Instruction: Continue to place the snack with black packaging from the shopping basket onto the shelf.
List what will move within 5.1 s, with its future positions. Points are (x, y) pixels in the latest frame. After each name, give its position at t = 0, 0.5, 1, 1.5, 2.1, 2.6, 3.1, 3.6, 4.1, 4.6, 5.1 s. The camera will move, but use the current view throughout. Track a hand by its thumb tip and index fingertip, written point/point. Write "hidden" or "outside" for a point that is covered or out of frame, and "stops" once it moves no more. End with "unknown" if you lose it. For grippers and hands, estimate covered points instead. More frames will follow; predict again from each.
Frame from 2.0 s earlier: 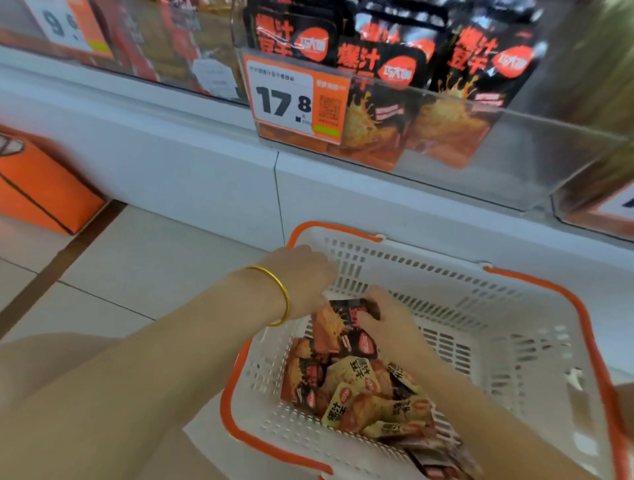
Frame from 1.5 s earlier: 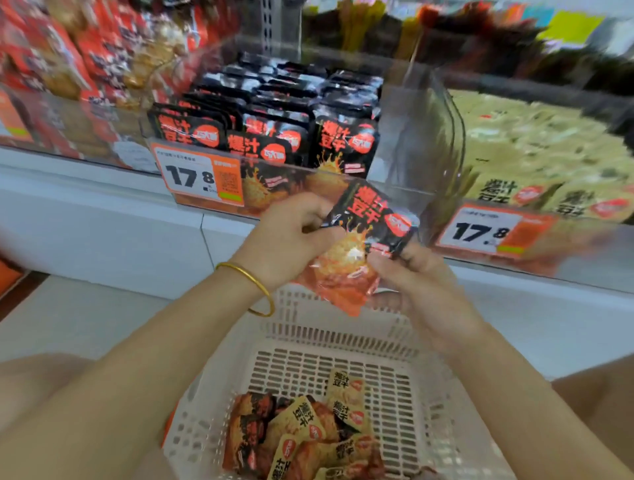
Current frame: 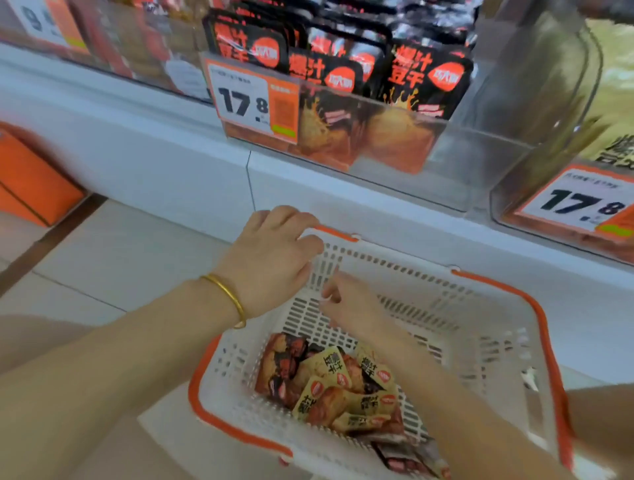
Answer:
black snack packet: (280, 364) (275, 366) (346, 301) (505, 85) (425, 96) (416, 107) (410, 117) (410, 117) (410, 117) (410, 117) hidden
black snack packet: hidden hidden (284, 360) (284, 360) (284, 360) (284, 360) (284, 360) (281, 355) (356, 284) (530, 7) (416, 113)
left hand: (303, 266)/(308, 257) (293, 275)/(301, 258) (357, 285)/(346, 276) (386, 136)/(389, 100) (377, 123)/(384, 104) (369, 124)/(387, 101) (290, 283)/(296, 273) (296, 275)/(301, 265) (371, 264)/(371, 247) (377, 100)/(384, 63) (362, 134)/(382, 107)
right hand: (321, 299)/(323, 296) (287, 371)/(289, 368) (365, 261)/(372, 257) (469, 107)/(487, 81) (443, 95)/(457, 64) (420, 109)/(462, 81) (328, 318)/(323, 316) (300, 346)/(295, 352) (393, 270)/(406, 249) (511, 37)/(525, 25) (421, 114)/(452, 109)

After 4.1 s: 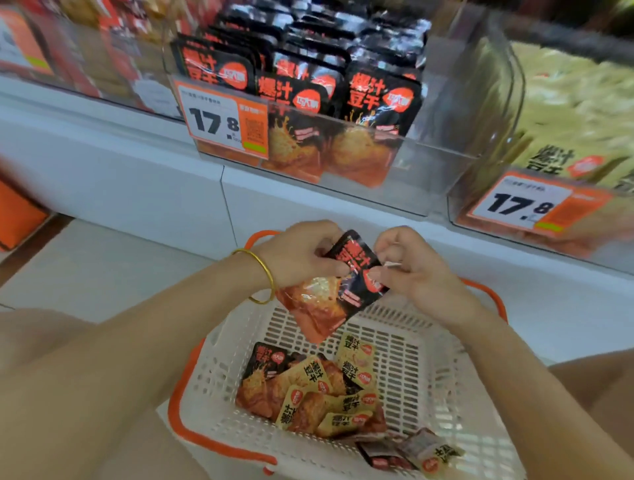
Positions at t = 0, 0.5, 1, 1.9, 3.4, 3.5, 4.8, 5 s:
black snack packet: (330, 287) (456, 45) (375, 128) (366, 154) (366, 154) hidden hidden hidden
black snack packet: (262, 374) (262, 374) (262, 374) (263, 378) (393, 98) (376, 138) (373, 142) (373, 142)
yellow snack packet: (299, 380) (299, 380) (299, 380) (299, 380) (299, 380) (299, 380) (310, 351) (389, 320)
left hand: (345, 268)/(344, 252) (339, 119)/(343, 86) (329, 148)/(345, 123) (271, 285)/(280, 265) (329, 127)/(338, 101) (329, 132)/(340, 106) (315, 290)/(320, 277) (386, 300)/(376, 297)
right hand: (365, 272)/(375, 252) (448, 65)/(460, 54) (381, 129)/(408, 123) (285, 357)/(278, 351) (412, 84)/(415, 50) (401, 109)/(403, 81) (329, 331)/(329, 328) (397, 294)/(402, 291)

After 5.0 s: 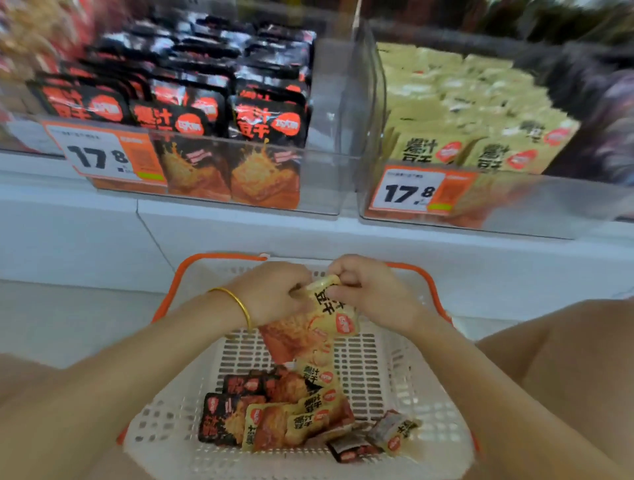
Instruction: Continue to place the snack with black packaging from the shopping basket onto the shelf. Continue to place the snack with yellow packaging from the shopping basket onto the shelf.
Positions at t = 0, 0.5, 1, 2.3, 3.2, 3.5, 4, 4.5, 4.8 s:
yellow snack packet: (309, 322) outside (568, 144) hidden (575, 141) hidden hidden hidden hidden
yellow snack packet: hidden hidden hidden (352, 411) (630, 130) (542, 148) (514, 167) (553, 172) (553, 172)
yellow snack packet: (319, 384) (319, 384) (319, 384) (319, 384) (319, 384) (319, 384) (319, 384) (319, 384) (335, 382)
left hand: (316, 301)/(304, 300) (517, 180)/(513, 167) (543, 150)/(522, 108) (350, 318)/(352, 305) (557, 157)/(553, 120) (552, 149)/(538, 104) (540, 152)/(530, 114) (344, 315)/(341, 310) (339, 315)/(337, 305)
right hand: (324, 293)/(327, 289) (577, 200)/(591, 181) (547, 164)/(559, 151) (362, 395)/(354, 393) outside (570, 154)/(581, 139) (547, 161)/(566, 146) (376, 330)/(372, 334) (342, 382)/(350, 380)

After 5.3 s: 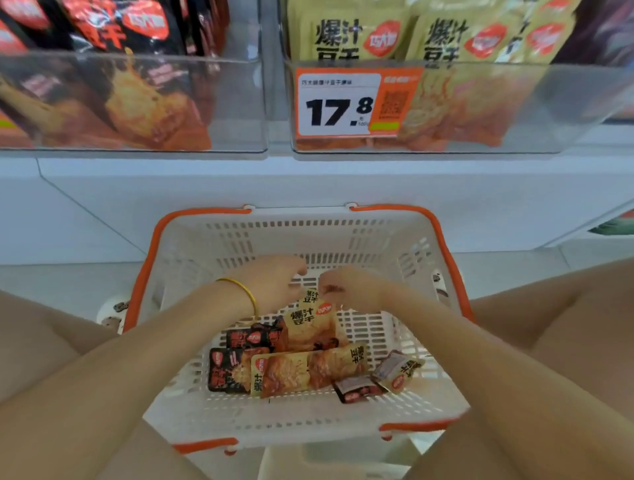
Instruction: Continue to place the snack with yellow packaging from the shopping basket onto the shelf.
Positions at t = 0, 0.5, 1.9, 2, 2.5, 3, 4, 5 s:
yellow snack packet: (309, 323) (517, 146) (514, 62) (506, 82) (506, 82) (506, 82) (506, 82) hidden
yellow snack packet: (337, 362) (337, 362) (337, 362) (337, 362) (340, 362) (337, 339) outside (520, 66)
left hand: (308, 282)/(310, 268) (483, 104)/(496, 67) (493, 51)/(495, 4) (466, 103)/(480, 60) (305, 287)/(309, 278) (313, 296)/(316, 279) (499, 59)/outside (309, 259)/(318, 234)
right hand: (324, 292)/(326, 299) (506, 145)/(510, 116) (538, 47)/outside (579, 21)/outside (342, 339)/(337, 334) (341, 319)/(342, 313) outside (356, 263)/(358, 256)

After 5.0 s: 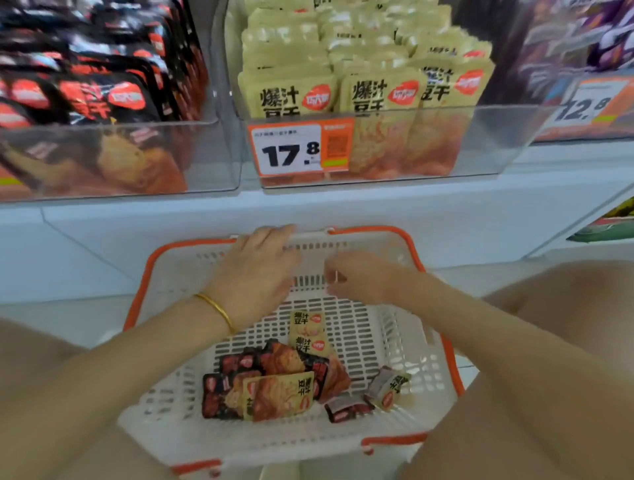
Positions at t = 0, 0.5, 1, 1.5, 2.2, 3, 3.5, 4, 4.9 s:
yellow snack packet: (315, 353) (309, 351) (307, 336) (416, 186) (441, 117) (434, 127) (446, 113) stops
yellow snack packet: (387, 388) (387, 388) (387, 388) (387, 388) (387, 388) (387, 388) (387, 388) (383, 385) (411, 192)
left hand: (282, 283)/(291, 259) (262, 291)/(264, 273) (289, 306)/(289, 279) (417, 150)/(417, 143) (431, 69)/(455, 14) (408, 96)/(427, 67) (294, 301)/(304, 294) (316, 304)/(326, 295) (416, 182)/(412, 174)
right hand: (327, 284)/(331, 278) (322, 351)/(314, 337) (321, 305)/(322, 314) (443, 172)/(453, 150) (465, 93)/(474, 53) (468, 92)/(481, 60) (369, 350)/(359, 338) (383, 374)/(385, 373) (436, 190)/(433, 161)

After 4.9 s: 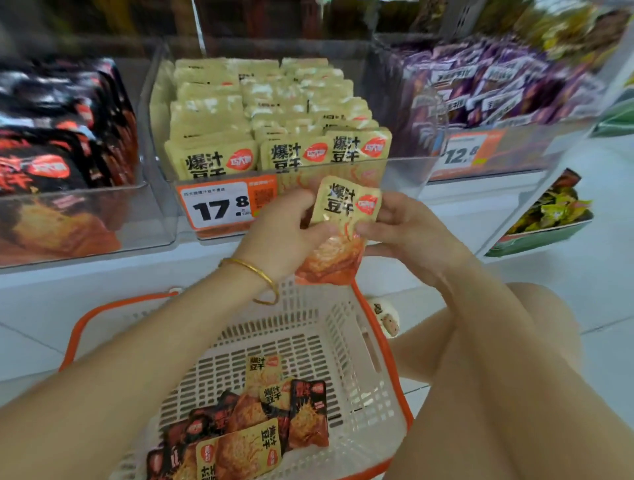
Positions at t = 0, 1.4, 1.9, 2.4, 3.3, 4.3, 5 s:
yellow snack packet: (337, 231) (352, 174) (370, 167) stops
yellow snack packet: (262, 376) (262, 376) (262, 376) (252, 379) (235, 349) (197, 111) (216, 161)
left hand: (336, 223)/(332, 216) (342, 130)/(341, 128) (222, 334)/(228, 333) (210, 345)/(217, 342) (231, 322)/(230, 297) (176, 77)/(164, 61) (204, 141)/(190, 123)
right hand: (354, 228)/(347, 205) (367, 148)/(383, 148) (279, 347)/(280, 344) (259, 379)/(258, 346) (241, 324)/(244, 325) (220, 94)/(219, 67) (221, 136)/(229, 128)

